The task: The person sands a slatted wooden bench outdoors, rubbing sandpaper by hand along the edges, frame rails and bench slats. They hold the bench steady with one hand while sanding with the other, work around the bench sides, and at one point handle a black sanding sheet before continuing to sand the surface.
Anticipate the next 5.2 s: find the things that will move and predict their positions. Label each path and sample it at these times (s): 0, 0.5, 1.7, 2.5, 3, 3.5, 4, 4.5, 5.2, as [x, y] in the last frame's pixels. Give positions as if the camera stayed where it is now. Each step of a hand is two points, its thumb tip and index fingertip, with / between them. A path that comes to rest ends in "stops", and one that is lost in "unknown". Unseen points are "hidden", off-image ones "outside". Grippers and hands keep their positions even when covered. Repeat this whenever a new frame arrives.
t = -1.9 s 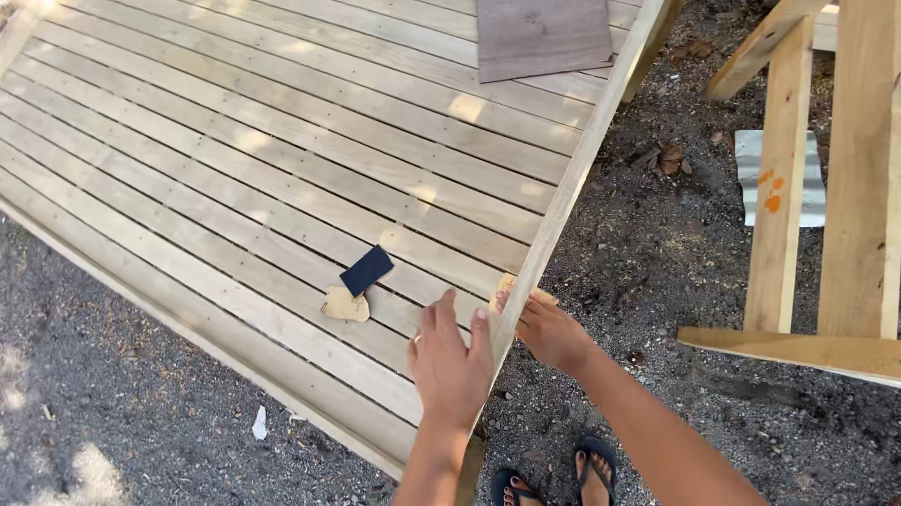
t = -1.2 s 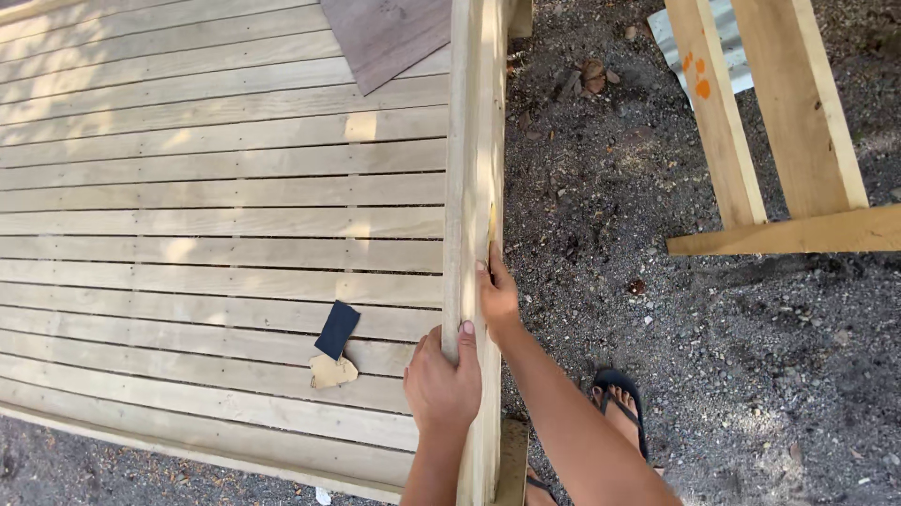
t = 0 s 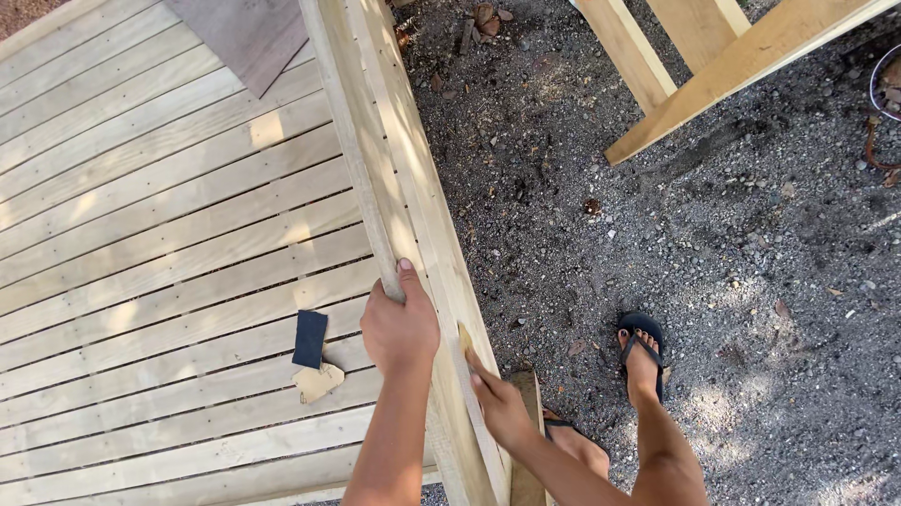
sandpaper piece, yellow with a black side: [466, 342] [453, 319] [473, 331] [499, 429] [503, 439] [462, 318] [449, 285] [454, 296] [479, 378]
left hand: [404, 261]/[400, 282] [408, 274]/[402, 292] [410, 285]/[406, 303] [412, 276]/[410, 299] [412, 273]/[411, 295] [412, 277]/[413, 299] [408, 282]/[403, 306] [408, 289]/[404, 314] [410, 287]/[407, 314]
right hand: [464, 368]/[460, 342] [457, 353]/[453, 323] [470, 339]/[467, 340] [494, 429]/[492, 443] [502, 437]/[504, 455] [465, 354]/[464, 333] [450, 313]/[448, 289] [456, 327]/[453, 298] [468, 395]/[464, 366]

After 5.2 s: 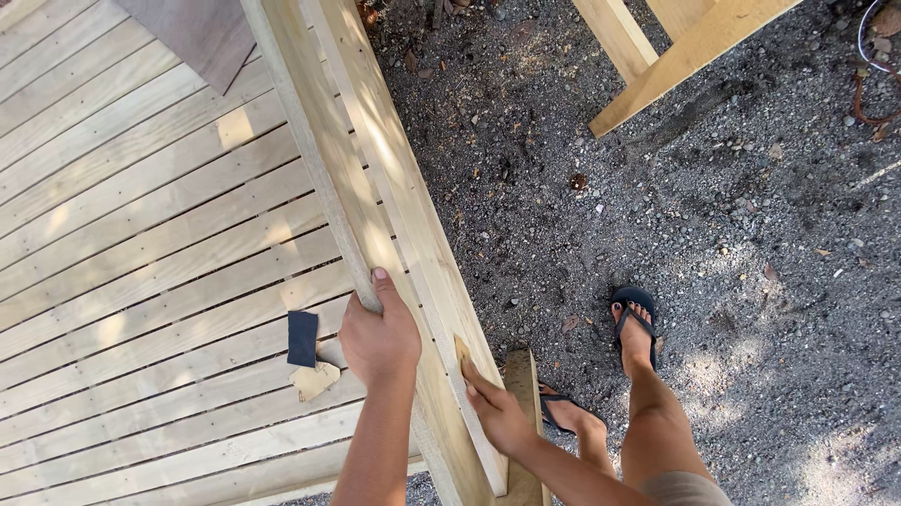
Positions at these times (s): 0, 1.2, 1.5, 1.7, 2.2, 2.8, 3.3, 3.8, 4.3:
sandpaper piece, yellow with a black side: [463, 354] [424, 252] [464, 341] [442, 295] [461, 348] [425, 248] [369, 106] [334, 24] [346, 50]
left hand: [379, 269]/[383, 296] [377, 270]/[381, 294] [376, 276]/[379, 298] [377, 278]/[378, 298] [372, 295]/[378, 301] [379, 242]/[332, 218] [304, 58]/[265, 56] [269, 36]/[272, 63] [277, 40]/[275, 66]
right hand: [453, 372]/[449, 344] [417, 265]/[419, 245] [446, 319]/[443, 307] [429, 284]/[427, 294] [439, 312]/[439, 310] [408, 236]/[407, 220] [357, 117]/[360, 108] [331, 43]/[336, 35] [344, 79]/[351, 69]

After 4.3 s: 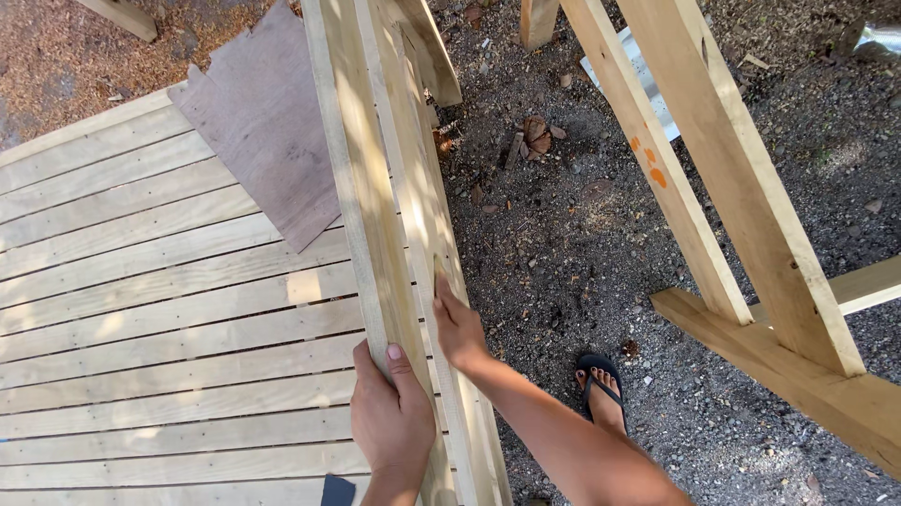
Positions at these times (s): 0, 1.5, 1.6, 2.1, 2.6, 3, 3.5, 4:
sandpaper piece, yellow with a black side: [439, 273] [488, 473] [484, 460] outside [495, 493] [454, 345] [448, 329] [442, 310]
left hand: [393, 347]/[380, 340] [395, 342]/[383, 340] [394, 341]/[379, 337] [392, 336]/[385, 335] [390, 326]/[384, 331] [388, 324]/[380, 327] [390, 326]/[381, 330] [393, 345]/[377, 343]
right hand: [435, 312]/[440, 285] [472, 437]/[468, 415] [468, 427]/[461, 404] [478, 480]/[473, 454] [485, 482]/[478, 456] [457, 383]/[451, 356] [446, 357]/[440, 329] [439, 326]/[433, 300]

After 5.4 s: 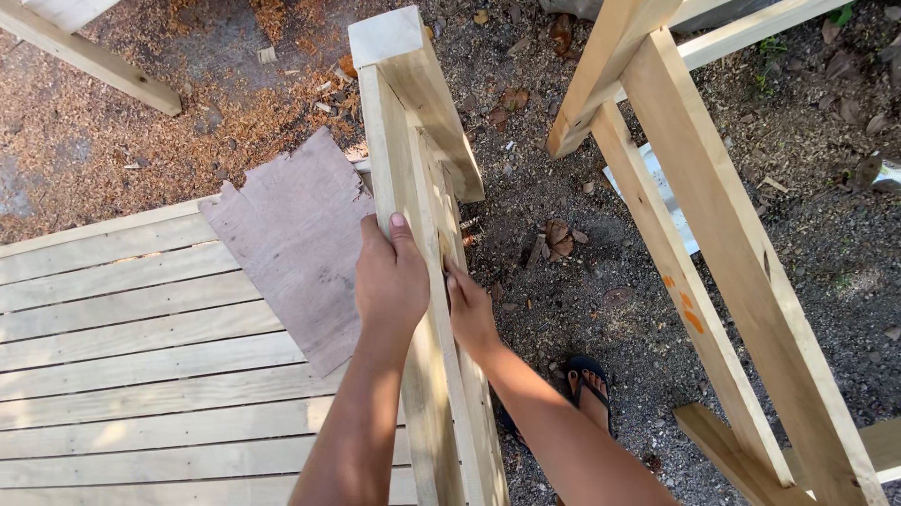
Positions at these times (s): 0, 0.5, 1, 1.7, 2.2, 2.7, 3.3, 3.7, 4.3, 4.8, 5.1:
sandpaper piece, yellow with a black side: [446, 259] [446, 230] [447, 230] [458, 297] [443, 231] [434, 190] [436, 254] [453, 288] [449, 265] [460, 307] [437, 211]
left hand: [396, 217]/[388, 227] [398, 231]/[387, 237] stops
right hand: [444, 272]/[440, 246] [444, 230]/[439, 216] [448, 248]/[442, 234] [463, 312]/[456, 291] [444, 254]/[437, 231] [436, 214]/[429, 181] [447, 286]/[440, 252] [440, 296]/[450, 278] [438, 257]/[450, 250] [447, 261]/[447, 255] [441, 192]/[432, 201]

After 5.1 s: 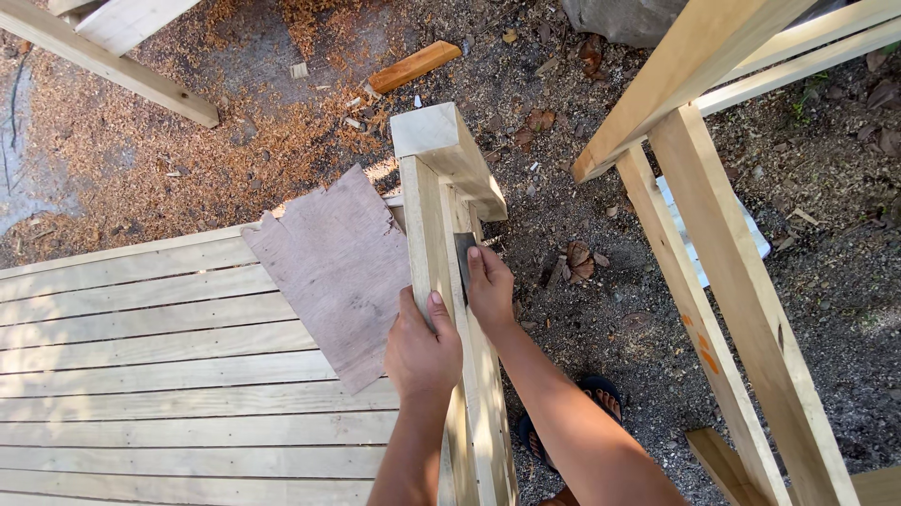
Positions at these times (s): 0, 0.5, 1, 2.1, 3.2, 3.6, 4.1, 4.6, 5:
sandpaper piece, yellow with a black side: [465, 259] [468, 337] [469, 355] [478, 421] [489, 385] [493, 372] [464, 244] [461, 221] [468, 220]
left hand: [434, 294]/[424, 293] [435, 298]/[419, 291] [435, 298]/[421, 294] [434, 300]/[423, 296] [436, 305]/[427, 299] [437, 302]/[426, 297] [437, 308]/[425, 301] [438, 322]/[424, 303] [442, 336]/[426, 317]
right hand: [469, 242]/[460, 248] [453, 325]/[460, 327] [456, 354]/[453, 340] [462, 411]/[461, 399] [439, 222]/[439, 214] [478, 343]/[487, 355] [460, 245]/[458, 232] [457, 218]/[448, 219] [462, 209]/[455, 221]

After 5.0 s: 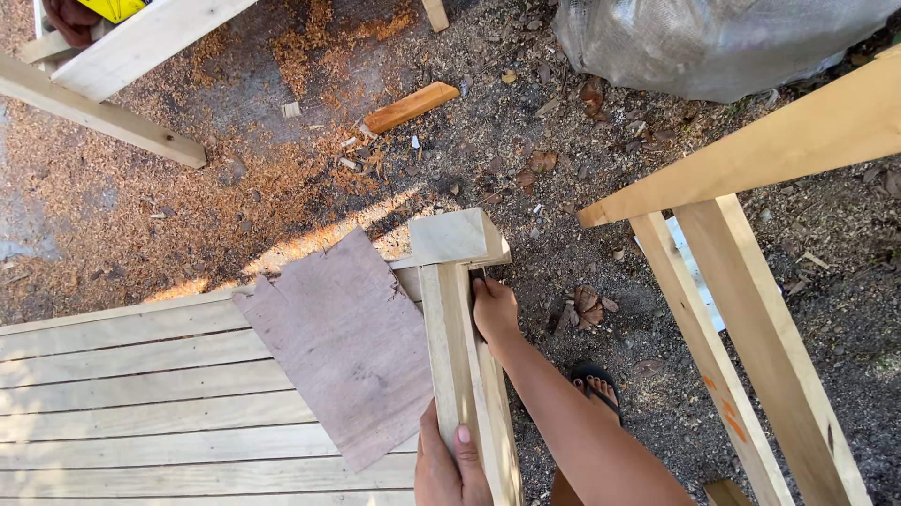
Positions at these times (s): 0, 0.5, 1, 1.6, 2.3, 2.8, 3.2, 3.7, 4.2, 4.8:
sandpaper piece, yellow with a black side: [477, 280] [480, 281] [476, 290] [480, 297] [496, 393] [492, 362] [490, 371] [483, 334] [484, 375] [481, 375]
left hand: [458, 421]/[438, 394] [446, 294]/[424, 296] [442, 303]/[418, 298] stops
right hand: [471, 269]/[463, 281] [483, 273]/[480, 273] [475, 284]/[470, 289] [476, 305]/[470, 309] [488, 352]/[478, 349] [487, 328]/[474, 337] [484, 354]/[481, 342] [484, 342]/[481, 332] [482, 370]/[483, 348] [478, 375]/[477, 347]

